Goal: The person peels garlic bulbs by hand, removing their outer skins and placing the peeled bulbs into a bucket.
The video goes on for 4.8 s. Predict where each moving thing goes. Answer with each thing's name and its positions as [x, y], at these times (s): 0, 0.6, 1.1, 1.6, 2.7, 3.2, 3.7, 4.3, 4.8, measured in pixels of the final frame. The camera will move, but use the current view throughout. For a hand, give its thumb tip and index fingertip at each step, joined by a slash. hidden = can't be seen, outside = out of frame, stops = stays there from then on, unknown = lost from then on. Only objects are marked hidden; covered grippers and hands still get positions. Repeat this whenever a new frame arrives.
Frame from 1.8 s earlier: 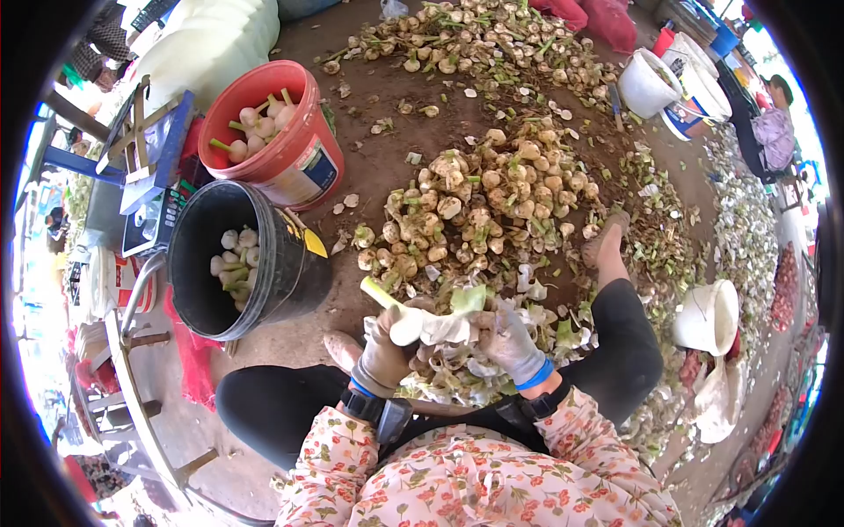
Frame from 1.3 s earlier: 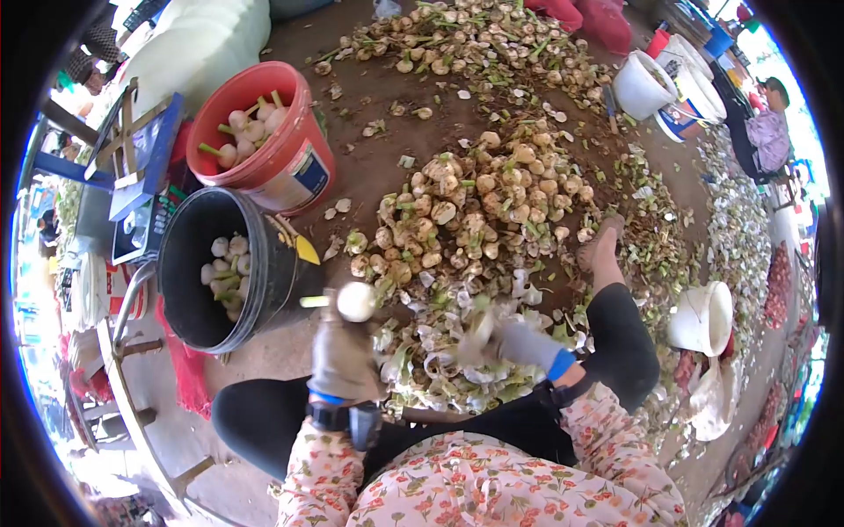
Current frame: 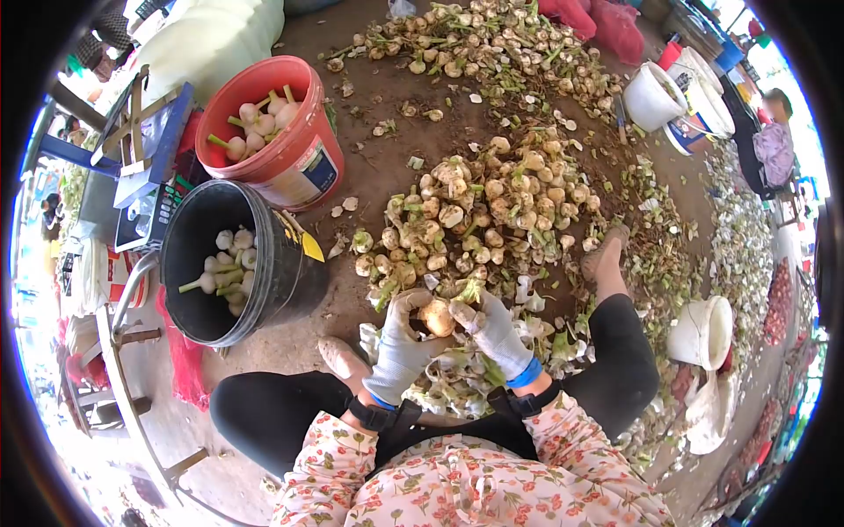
garlic bulb with green stem: [439, 316] [440, 326] [425, 327] [395, 340] [418, 316] [318, 147] hidden hidden hidden
garlic bulb with green stem: hidden hidden hidden hidden hidden hidden [446, 276] [446, 307] [441, 315]
left hand: [449, 340]/[426, 301] [415, 321]/[445, 316] [438, 333]/[430, 306] [421, 329]/[431, 319] [391, 307]/[419, 302] [285, 177]/[328, 169] [453, 297]/[437, 262] [459, 323]/[443, 291] [416, 306]/[452, 308]
right hand: [451, 307]/[450, 299] [462, 323]/[460, 303] [458, 341]/[450, 329] [479, 392]/[454, 364] [463, 327]/[461, 312] [482, 277]/[483, 269] [466, 258]/[458, 262] [458, 300]/[454, 292] [462, 311]/[458, 299]

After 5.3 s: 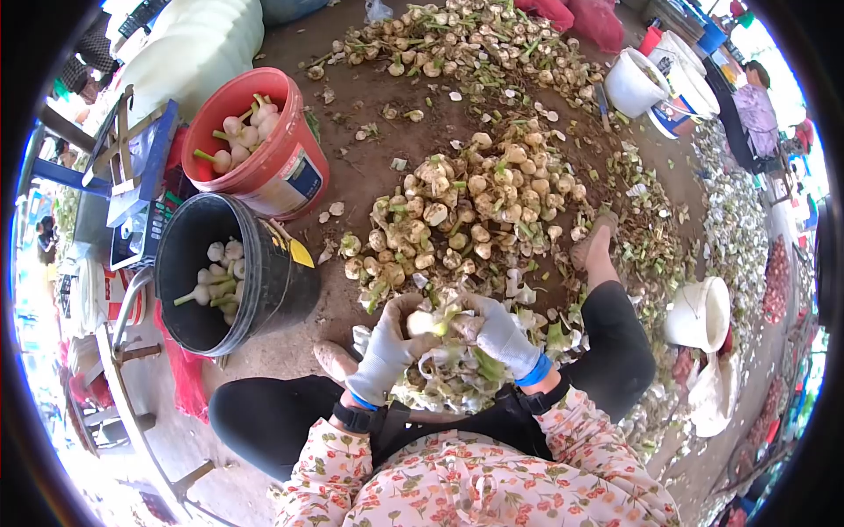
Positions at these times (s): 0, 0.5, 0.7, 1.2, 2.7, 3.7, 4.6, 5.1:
garlic bulb with green stem: [422, 323] [401, 323] [400, 315] [413, 320] hidden hidden hidden hidden
garlic bulb with green stem: hidden hidden hidden hidden [430, 327] [418, 335] [413, 328] [405, 334]
left hand: [436, 332]/[422, 297] [379, 310]/[405, 304] [380, 307]/[404, 302] [398, 310]/[400, 306] [449, 341]/[425, 313] [391, 313]/[433, 321] [417, 331]/[417, 312] [381, 318]/[416, 308]
right hand: [455, 317]/[448, 308] [436, 366]/[431, 360] [473, 336]/[460, 323] [427, 313]/[421, 286] [437, 315]/[439, 306] [446, 335]/[441, 311] [441, 343]/[435, 332] [452, 327]/[448, 302]

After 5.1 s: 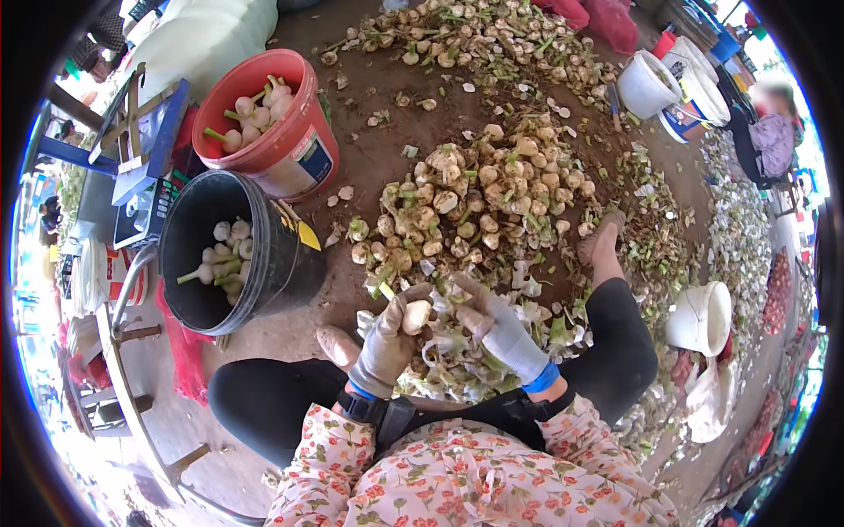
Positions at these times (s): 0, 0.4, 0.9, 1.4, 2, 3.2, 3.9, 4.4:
garlic bulb with green stem: hidden hidden hidden hidden hidden [426, 264] [472, 319] [455, 312]
left hand: [391, 299]/[426, 291] [404, 307]/[431, 303] [397, 298]/[424, 308] [403, 296]/[430, 307] [385, 292]/[405, 301] [435, 289]/[408, 254] [485, 336]/[466, 301] [469, 331]/[445, 296]
right hand: [462, 312]/[457, 287] [436, 318]/[419, 309] [451, 319]/[441, 294] [435, 356]/[435, 358] [434, 345]/[432, 338] [455, 251]/[436, 245] [487, 301]/[482, 299] [475, 303]/[467, 299]

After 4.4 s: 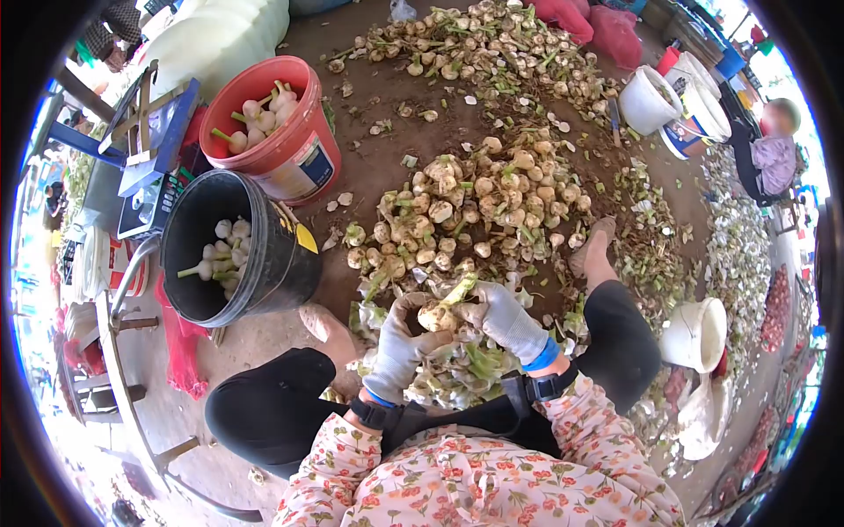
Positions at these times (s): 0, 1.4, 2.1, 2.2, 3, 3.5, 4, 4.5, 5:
garlic bulb with green stem: [438, 316] [401, 308] [270, 257] [208, 233] hidden hidden hidden hidden hidden
garlic bulb with green stem: hidden hidden hidden hidden [415, 282] [423, 306] [428, 313] [426, 313] [423, 308]
left hand: [450, 335]/[429, 301] [382, 296]/[408, 295] [252, 265]/[278, 247] [234, 254]/[267, 234] [435, 294]/[417, 264] [444, 325]/[421, 290] [447, 326]/[424, 294] [395, 299]/[437, 302] [435, 321]/[420, 287]
right hand: [458, 308]/[451, 304] [452, 321]/[450, 298] [497, 343]/[502, 336] [486, 304]/[489, 297] [444, 266]/[441, 261] [439, 297]/[438, 292] [440, 300]/[437, 297] [444, 310]/[440, 297] [456, 309]/[448, 299]

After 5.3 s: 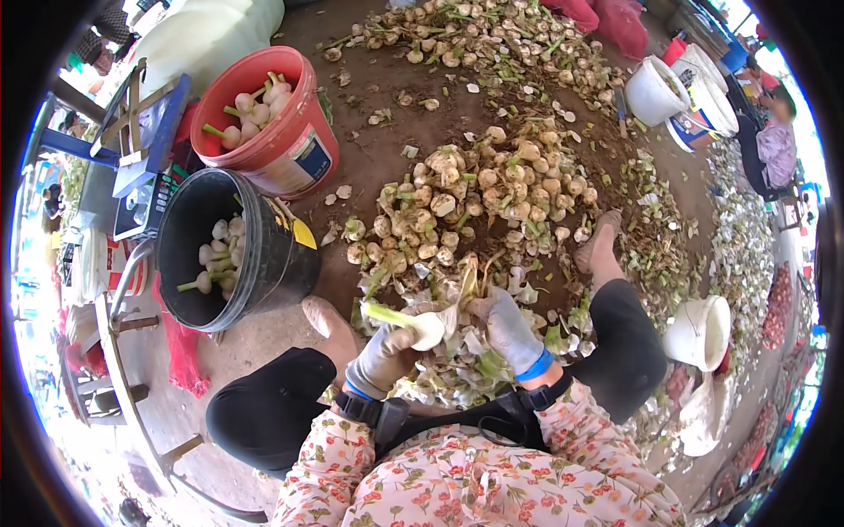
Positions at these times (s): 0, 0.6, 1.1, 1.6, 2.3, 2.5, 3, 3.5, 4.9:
garlic bulb with green stem: [425, 329] [366, 296] hidden hidden hidden hidden hidden hidden hidden
garlic bulb with green stem: hidden hidden hidden hidden hidden hidden hidden [414, 266] [405, 308]
pile of garlic skins: [459, 366] [459, 366] [459, 366] [459, 366] [433, 329] [434, 350] [468, 344] stops
left hand: [409, 334]/[436, 316] [341, 294]/[353, 285] [456, 311]/[450, 297] [452, 316]/[451, 305] [339, 274]/[336, 266] [354, 282]/[352, 273] [382, 280]/[383, 274] [410, 272]/[416, 252] [431, 317]/[397, 295]
right hand: [469, 302]/[459, 293] [475, 337]/[462, 321] [479, 286]/[435, 289] [471, 291]/[435, 298] [373, 349]/[362, 336] [426, 356]/[420, 347] [492, 273]/[491, 262] [417, 277]/[413, 249] [426, 304]/[420, 281]

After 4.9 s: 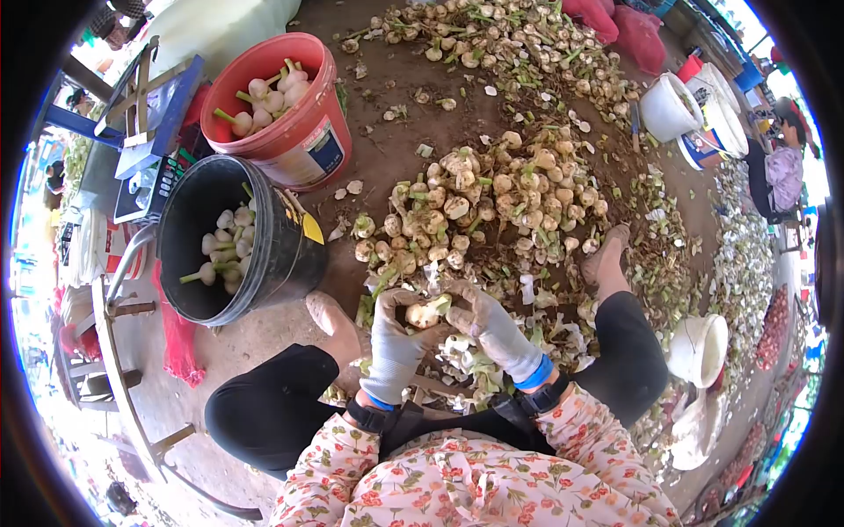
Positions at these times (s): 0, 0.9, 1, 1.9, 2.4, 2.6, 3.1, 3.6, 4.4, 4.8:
garlic bulb with green stem: [422, 315] [425, 302] [422, 304] [390, 319] [200, 257] hidden hidden hidden hidden hidden
garlic bulb with green stem: hidden hidden hidden hidden hidden hidden [423, 284] [433, 307] [426, 295] [395, 311]
left hand: [448, 325]/[415, 301] [421, 306]/[415, 292] [413, 309]/[404, 294] [389, 302]/[410, 301] [230, 274]/[264, 246] [364, 267]/[380, 266] [435, 302]/[414, 268] [442, 325]/[423, 292] [420, 303]/[407, 281] [382, 292]/[413, 293]
right hand: [445, 312]/[440, 288] [445, 298]/[443, 283] [444, 305]/[441, 296] [461, 344]/[461, 345] [467, 308]/[459, 298] [456, 268]/[455, 252] [446, 267]/[435, 264] [437, 297]/[434, 290] [454, 300]/[448, 297] [451, 321]/[441, 316]

